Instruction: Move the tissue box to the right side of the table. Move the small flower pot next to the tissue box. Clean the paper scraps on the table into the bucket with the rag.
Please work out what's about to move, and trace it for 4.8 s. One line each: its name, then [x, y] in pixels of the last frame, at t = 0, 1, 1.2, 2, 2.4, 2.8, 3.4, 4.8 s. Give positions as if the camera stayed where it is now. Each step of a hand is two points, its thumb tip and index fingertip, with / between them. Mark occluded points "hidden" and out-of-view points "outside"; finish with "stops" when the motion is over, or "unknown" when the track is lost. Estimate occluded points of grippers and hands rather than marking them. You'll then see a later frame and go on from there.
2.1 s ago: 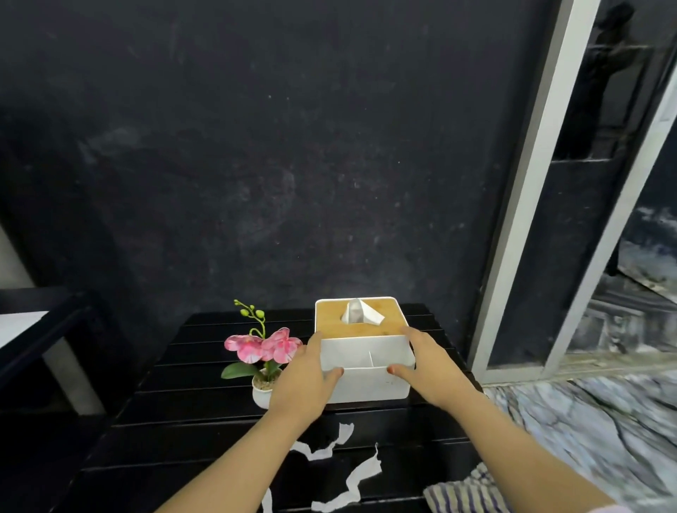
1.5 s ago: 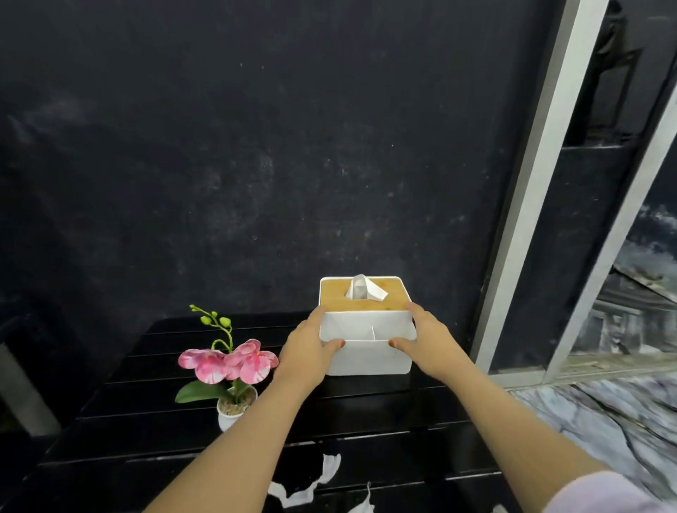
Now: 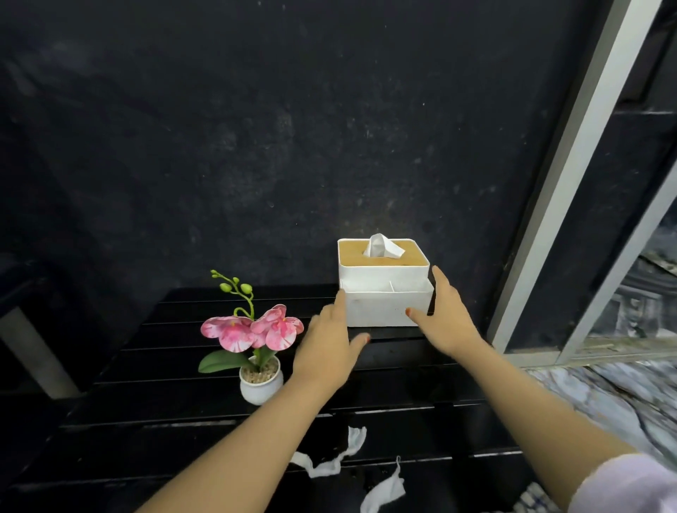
small white pot with pink orchid: [257, 358] [257, 358] [260, 345] [295, 294] [306, 283] stops
blue and white checked rag: [532, 501] [532, 501] [532, 501] [532, 501] [532, 501] [532, 501] [532, 501] outside
left hand: [369, 329]/[347, 281] [285, 383]/[245, 362] [286, 365]/[253, 353] [308, 312]/[291, 308] [318, 302]/[299, 296] [320, 300]/[299, 294] [279, 362]/[268, 334] outside
right hand: [406, 306]/[423, 264] [309, 386]/[322, 349] [308, 387]/[321, 350] [310, 381]/[324, 344] [311, 382]/[325, 345] [311, 383]/[326, 346] [315, 380]/[324, 356] outside

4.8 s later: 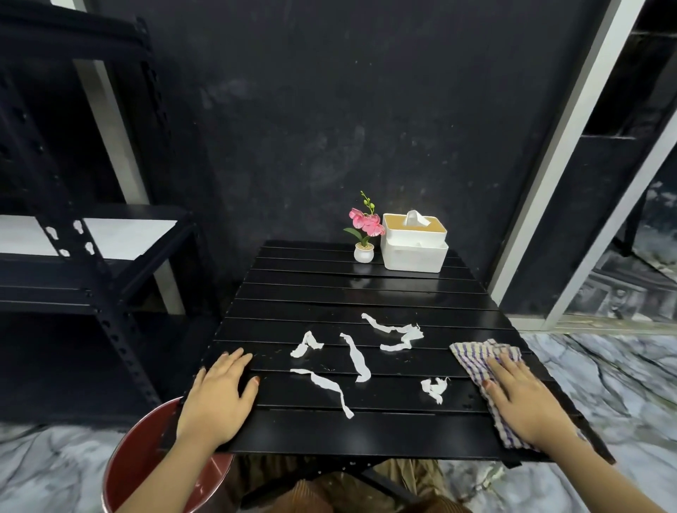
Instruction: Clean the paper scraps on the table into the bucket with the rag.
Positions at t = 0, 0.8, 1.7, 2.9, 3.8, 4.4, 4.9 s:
blue and white checked rag: [499, 381] [394, 388] [472, 351] [460, 330] [325, 314] [315, 341] [443, 359]
bunch of white paper scraps: [360, 360] [348, 364] [331, 363] [331, 363] [331, 363] [323, 369] [328, 375]
left hand: [256, 373]/[250, 345] [255, 372]/[249, 345] [267, 330]/[260, 309] [266, 310]/[261, 289] [267, 309]/[262, 290] [266, 309]/[263, 291] [249, 344]/[249, 319]
right hand: [485, 381]/[488, 356] [385, 368]/[380, 350] [458, 331]/[458, 312] [459, 309]/[456, 296] [314, 298]/[304, 280] [310, 319]/[291, 308] [440, 328]/[430, 314]

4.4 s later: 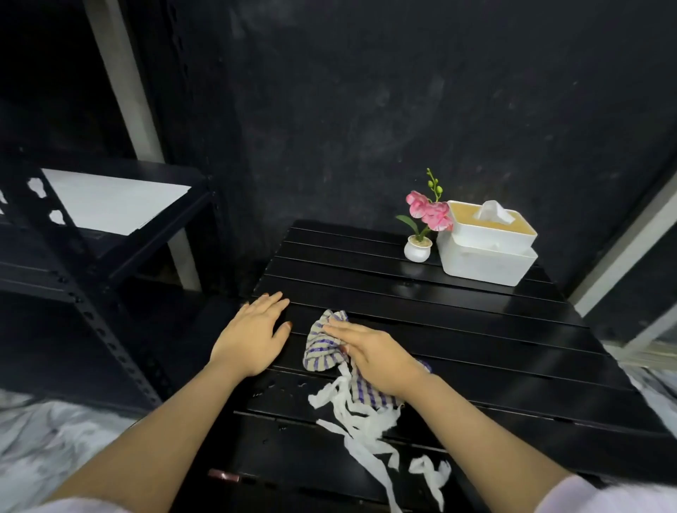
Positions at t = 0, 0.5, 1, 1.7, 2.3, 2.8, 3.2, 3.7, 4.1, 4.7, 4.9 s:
blue and white checked rag: [346, 358] [534, 427] [510, 447] [334, 419] [551, 500] [528, 492] [339, 465] [317, 448] [360, 367] [282, 363] [275, 385]
bunch of white paper scraps: [362, 421] [368, 431] [368, 431] [303, 404] [311, 417] [311, 417] [288, 417] [252, 419] [252, 419] [255, 426] [249, 442]
left hand: [289, 318]/[288, 292] [263, 375]/[266, 335] [259, 402]/[259, 357] [257, 402]/[257, 358] [235, 428]/[237, 377] [227, 435]/[230, 383] [227, 432]/[228, 381] [225, 431]/[225, 379] [224, 431]/[226, 374] [215, 445]/[230, 373] [224, 434]/[229, 375]
right hand: [347, 341]/[323, 322] [543, 390]/[524, 363] [519, 443]/[502, 386] [347, 418]/[346, 356] [589, 480]/[563, 425] [542, 483]/[526, 427] [347, 444]/[341, 379] [346, 421]/[319, 374] [368, 342]/[361, 317] [278, 341]/[252, 327] [274, 362]/[241, 352]

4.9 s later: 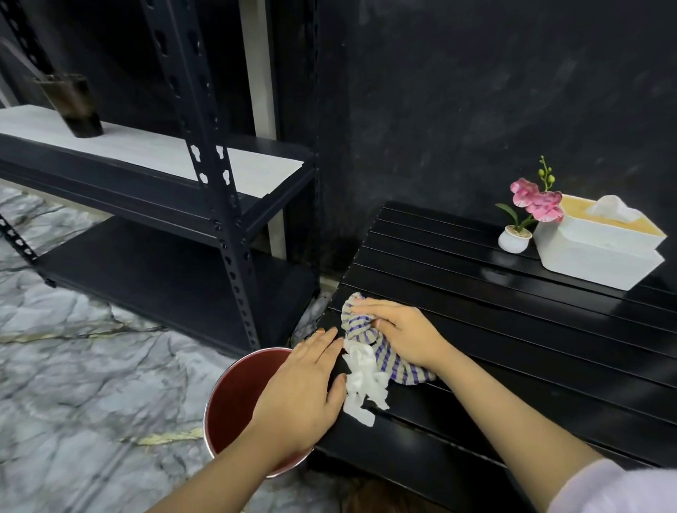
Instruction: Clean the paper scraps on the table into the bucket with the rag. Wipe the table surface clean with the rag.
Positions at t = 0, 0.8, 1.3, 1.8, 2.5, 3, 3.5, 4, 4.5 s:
blue and white checked rag: [379, 341] [512, 446] [455, 434] [402, 419] [298, 377] [416, 401] [407, 419] [480, 392] [453, 435]
bunch of white paper scraps: [364, 379] [364, 384] [364, 384] [361, 379] [243, 452] hidden hidden hidden [278, 437]
left hand: [348, 366]/[347, 322] [345, 367]/[344, 325] [343, 366]/[337, 324] [340, 366]/[335, 323] [255, 343]/[252, 310] [358, 362]/[353, 322] [360, 364]/[356, 325] stops
right hand: [379, 321]/[351, 308] [524, 403]/[508, 371] [459, 405]/[464, 361] [409, 388]/[417, 346] [322, 347]/[312, 313] [431, 373]/[438, 340] [413, 398]/[405, 354] [480, 381]/[485, 337] [460, 415]/[448, 364]

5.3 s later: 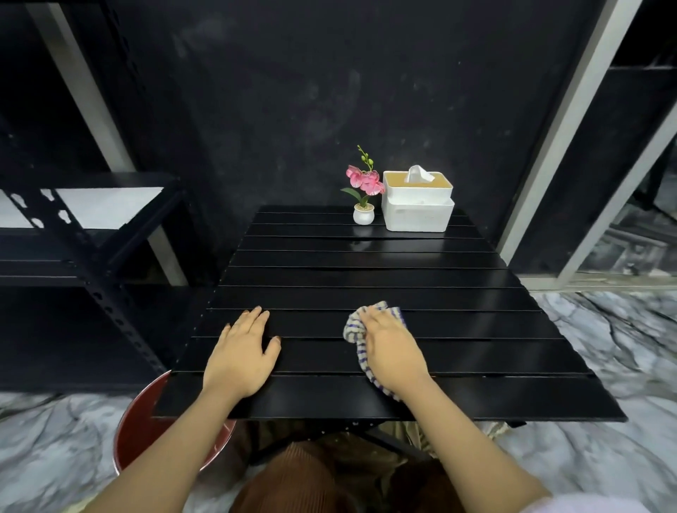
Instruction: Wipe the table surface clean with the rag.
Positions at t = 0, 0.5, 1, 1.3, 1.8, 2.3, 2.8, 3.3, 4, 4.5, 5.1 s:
blue and white checked rag: [371, 341] [467, 361] [466, 372] [524, 361] [473, 294] [406, 297] [397, 285] [335, 302] [300, 285] [281, 313] [278, 352]
left hand: [277, 331]/[264, 304] [277, 332]/[265, 305] [277, 332]/[265, 305] [271, 319]/[260, 295] [270, 281]/[261, 261] [269, 280]/[261, 261] [268, 279]/[260, 259] [268, 279]/[259, 259] [266, 278]/[259, 260] [241, 322]/[238, 294] [241, 347]/[235, 319]
right hand: [372, 331]/[362, 301] [469, 345]/[454, 319] [466, 359]/[449, 329] [522, 351]/[508, 325] [470, 280]/[467, 274] [405, 286]/[393, 267] [396, 270]/[391, 258] [334, 291]/[321, 273] [297, 276]/[294, 253] [280, 302]/[273, 277] [279, 336]/[271, 307]

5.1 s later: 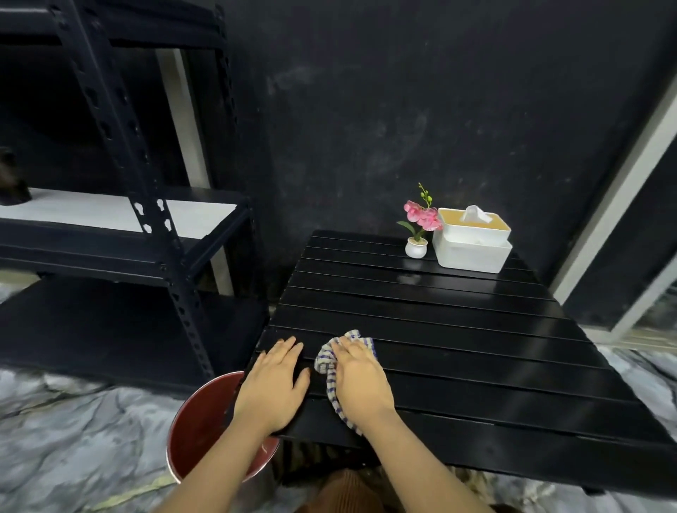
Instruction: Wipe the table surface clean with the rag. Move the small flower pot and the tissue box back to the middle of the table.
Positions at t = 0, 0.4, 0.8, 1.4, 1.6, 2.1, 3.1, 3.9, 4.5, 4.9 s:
small white pot with pink orchid: [418, 233] [418, 233] [418, 233] [418, 233] [418, 233] [418, 233] [418, 233] [418, 232] [406, 246] [394, 259]
blue and white checked rag: [341, 371] [400, 379] [477, 392] [579, 418] [582, 419] [585, 427] hidden hidden hidden hidden
left hand: [307, 362]/[301, 334] [306, 363]/[300, 334] [305, 364]/[300, 335] [305, 364]/[299, 336] [305, 364]/[300, 336] [311, 359]/[304, 332] [410, 286]/[401, 269] [432, 248]/[409, 242] [416, 261]/[402, 251] [403, 278]/[392, 264]
right hand: [343, 356]/[336, 327] [405, 363]/[396, 334] [483, 378]/[470, 350] [582, 404]/[571, 380] [587, 403]/[574, 380] [575, 391]/[564, 369] [423, 291]/[436, 273] stops

